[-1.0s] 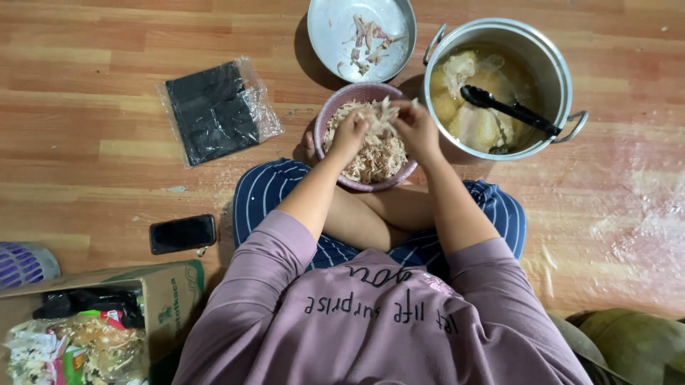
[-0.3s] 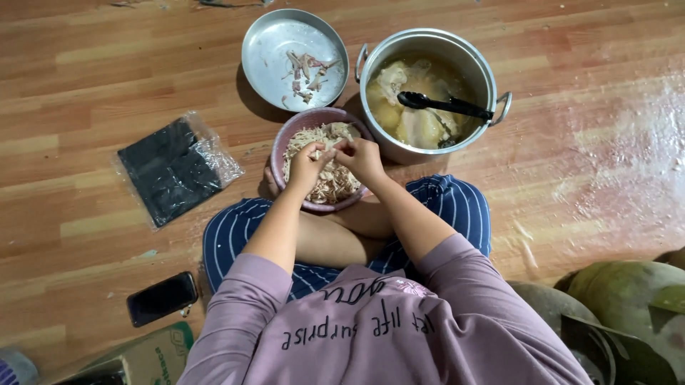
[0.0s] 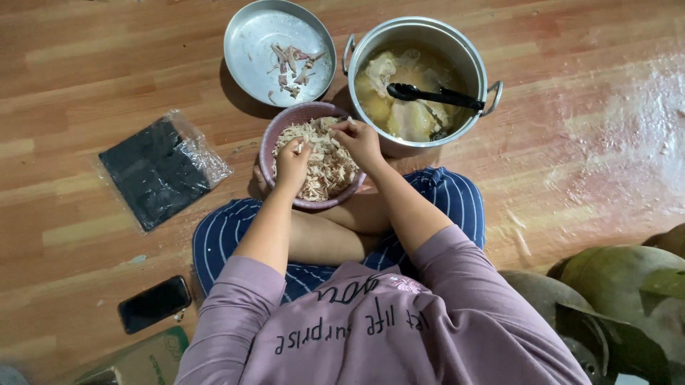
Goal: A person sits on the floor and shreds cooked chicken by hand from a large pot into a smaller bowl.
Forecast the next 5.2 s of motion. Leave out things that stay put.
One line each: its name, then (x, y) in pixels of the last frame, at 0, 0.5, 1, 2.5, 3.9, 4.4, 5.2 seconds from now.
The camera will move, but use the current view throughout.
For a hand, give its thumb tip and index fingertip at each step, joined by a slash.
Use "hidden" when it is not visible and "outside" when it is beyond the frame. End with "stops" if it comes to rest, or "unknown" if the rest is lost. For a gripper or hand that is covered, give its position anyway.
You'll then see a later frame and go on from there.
right hand: (334, 136)/(333, 132) (319, 153)/(323, 150) (331, 136)/(328, 138) (327, 133)/(323, 132) (312, 150)/(317, 145) (317, 145)/(319, 145) (332, 126)/(326, 129)

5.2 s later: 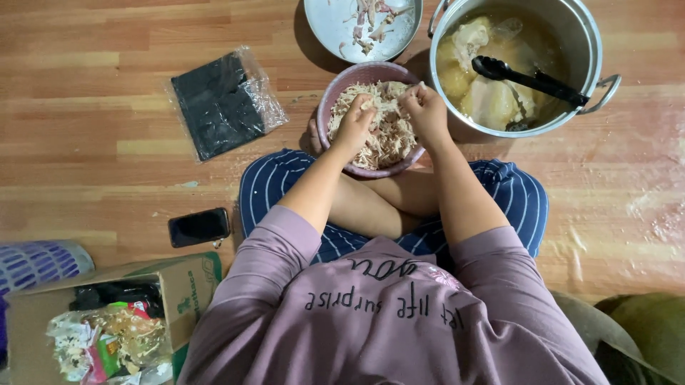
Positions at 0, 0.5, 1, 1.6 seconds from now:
right hand: (408, 97)/(400, 99) (407, 104)/(400, 97) (387, 115)/(386, 112) (384, 112)/(383, 109)

